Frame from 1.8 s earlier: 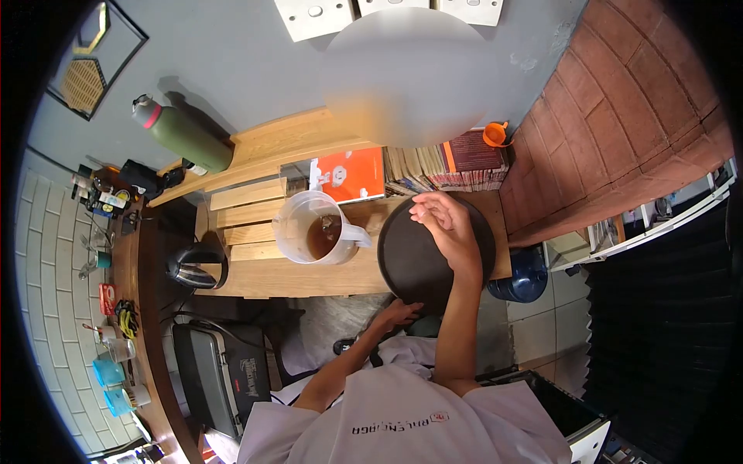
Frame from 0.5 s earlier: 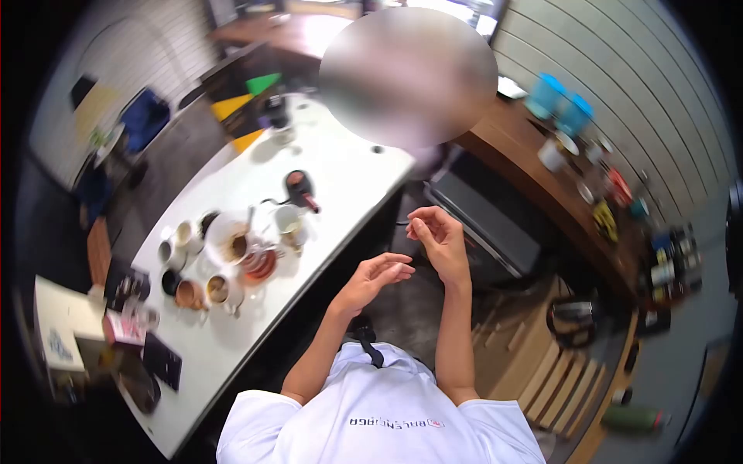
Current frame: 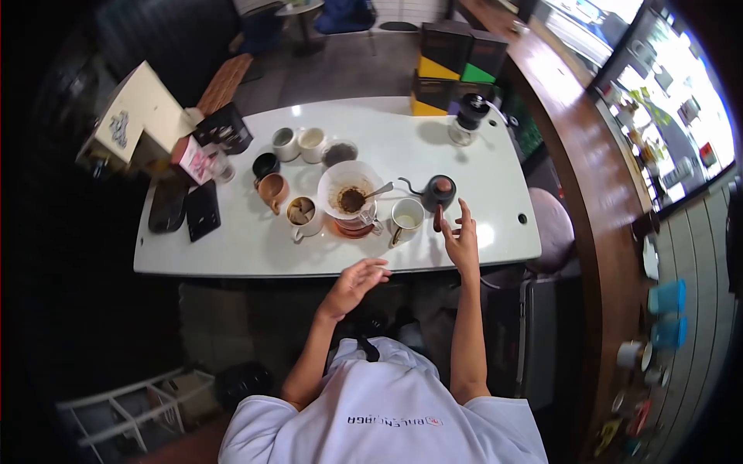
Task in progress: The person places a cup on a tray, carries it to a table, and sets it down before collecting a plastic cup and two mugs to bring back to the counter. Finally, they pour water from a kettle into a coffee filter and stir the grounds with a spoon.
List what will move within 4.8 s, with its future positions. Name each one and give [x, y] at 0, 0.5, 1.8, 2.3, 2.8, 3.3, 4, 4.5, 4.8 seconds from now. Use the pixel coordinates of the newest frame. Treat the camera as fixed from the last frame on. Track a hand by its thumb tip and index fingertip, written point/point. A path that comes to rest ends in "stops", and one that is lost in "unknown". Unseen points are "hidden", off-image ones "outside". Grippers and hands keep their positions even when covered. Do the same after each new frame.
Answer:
black gooseneck kettle: [438, 194] [438, 192] [426, 143] [405, 136] [413, 124] [416, 119] [419, 114] [412, 125] [409, 136]
left hand: [379, 274]/[387, 265] [345, 257]/[335, 245] [360, 229]/[342, 183] [364, 230]/[354, 195] [362, 226]/[354, 198] [360, 226]/[347, 194] [350, 226]/[334, 193] [347, 226]/[330, 194] [351, 227]/[336, 194]
right hand: [442, 221]/[462, 201] [437, 216]/[453, 179] [450, 175]/[448, 124] [432, 175]/[412, 117] [441, 164]/[416, 106] [445, 158]/[419, 101] [452, 155]/[418, 97] [442, 162]/[409, 111] [439, 174]/[406, 124]

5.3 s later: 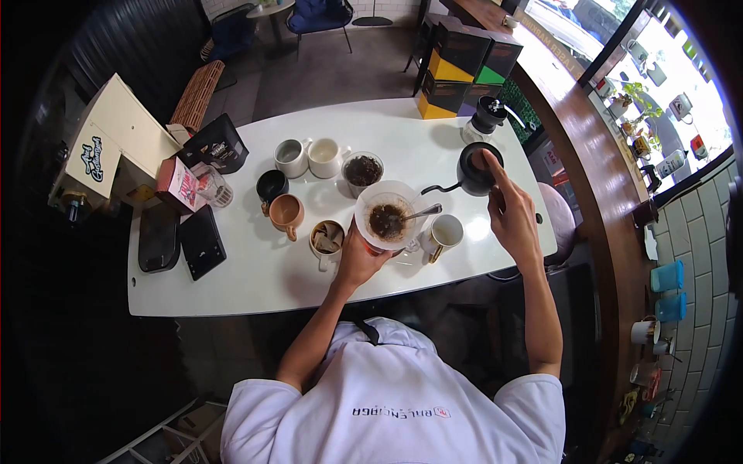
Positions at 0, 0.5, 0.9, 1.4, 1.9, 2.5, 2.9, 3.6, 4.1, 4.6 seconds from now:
black gooseneck kettle: [478, 169] [478, 186] [497, 194] [486, 207] stops
left hand: [393, 251]/[377, 215] [398, 241]/[389, 215] [398, 244]/[389, 211] [378, 252]/[363, 191] [327, 239]/[307, 195] [349, 256]/[326, 211] [377, 252]/[360, 212] [397, 250]/[380, 208] stops
right hand: [498, 199]/[490, 148] [497, 207]/[504, 164] [505, 212]/[519, 178] [494, 225]/[503, 196] [487, 225]/[499, 195] [433, 235]/[433, 192] [415, 251]/[414, 199] [438, 206]/[434, 201] stops

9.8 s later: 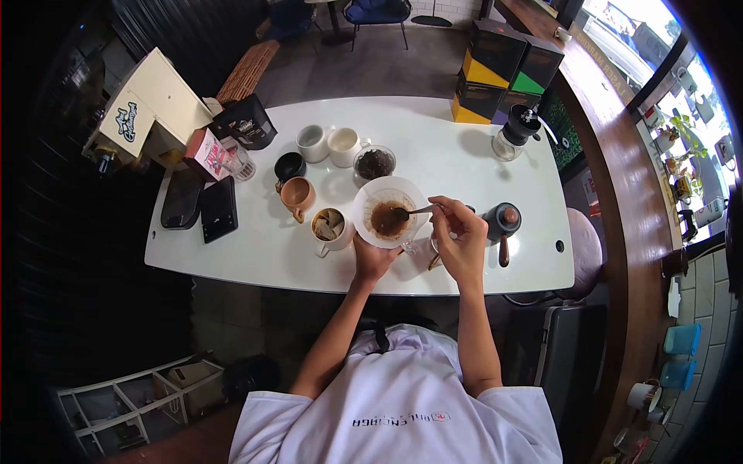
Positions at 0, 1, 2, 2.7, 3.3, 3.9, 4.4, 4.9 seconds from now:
coffee dripper with white paper filter: [390, 213] [390, 213] [391, 212] [392, 210] [394, 208] [388, 185] [384, 181] [382, 176]
left hand: [409, 236]/[392, 213] [409, 236]/[392, 214] [405, 236]/[392, 212] [407, 236]/[396, 218] [403, 233]/[389, 210] [396, 223]/[378, 197] [394, 218]/[378, 192] [394, 215]/[378, 191]
right hand: [435, 212]/[432, 202] [432, 216]/[429, 207] [428, 216]/[427, 213] [438, 218]/[437, 209] [437, 214]/[439, 196] [440, 191]/[440, 172] [438, 191]/[443, 167] [409, 244]/[411, 225]

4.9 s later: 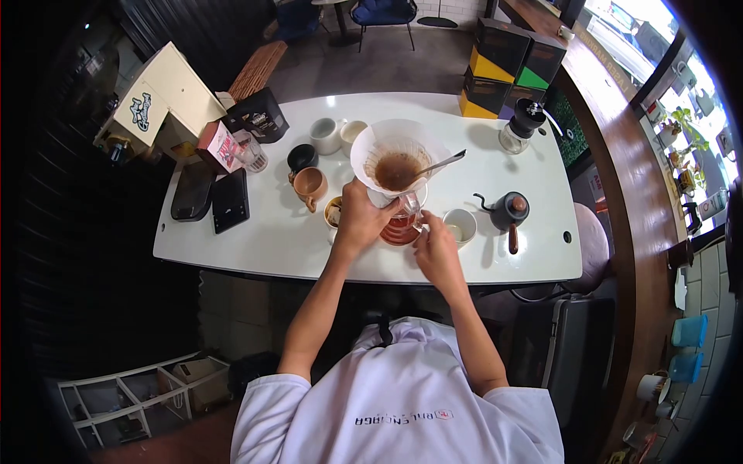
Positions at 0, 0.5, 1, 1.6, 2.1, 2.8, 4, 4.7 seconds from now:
coffee dripper with white paper filter: [396, 161] [394, 159] [383, 161] [375, 160] [373, 159] [372, 159] [374, 161] [333, 168]
glass coffee server: [399, 229] [396, 227] [390, 223] [386, 221] [385, 220] stops
left hand: [407, 198]/[392, 176] [408, 196]/[391, 170] [396, 195]/[382, 171] [388, 192]/[374, 173] [386, 191]/[374, 174] [387, 196]/[369, 163] [390, 198]/[373, 167] [352, 195]/[338, 176]
right hand: [422, 229]/[423, 211] [414, 240]/[414, 230] [404, 233]/[406, 227] [393, 233]/[397, 232] stops

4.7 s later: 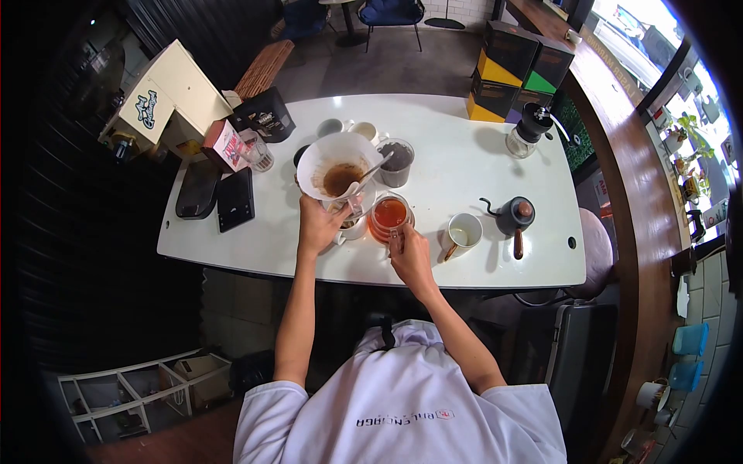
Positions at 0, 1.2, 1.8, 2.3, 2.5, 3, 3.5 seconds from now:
coffee dripper with white paper filter: [340, 171] [338, 199] stops
glass coffee server: [390, 219] [390, 218] [390, 217] [390, 218] [391, 218] [397, 223] [429, 212]
left hand: [358, 198]/[345, 178] [355, 218]/[343, 200] [356, 218]/[342, 200] [350, 235]/[324, 205] [343, 244]/[307, 210] [362, 277]/[362, 262] [389, 280]/[392, 277]
right hand: [395, 240]/[400, 238] [394, 239]/[399, 236] [392, 241]/[397, 239] [391, 240]/[395, 244] [388, 239]/[390, 249] [404, 234]/[406, 255] [453, 234]/[444, 254]

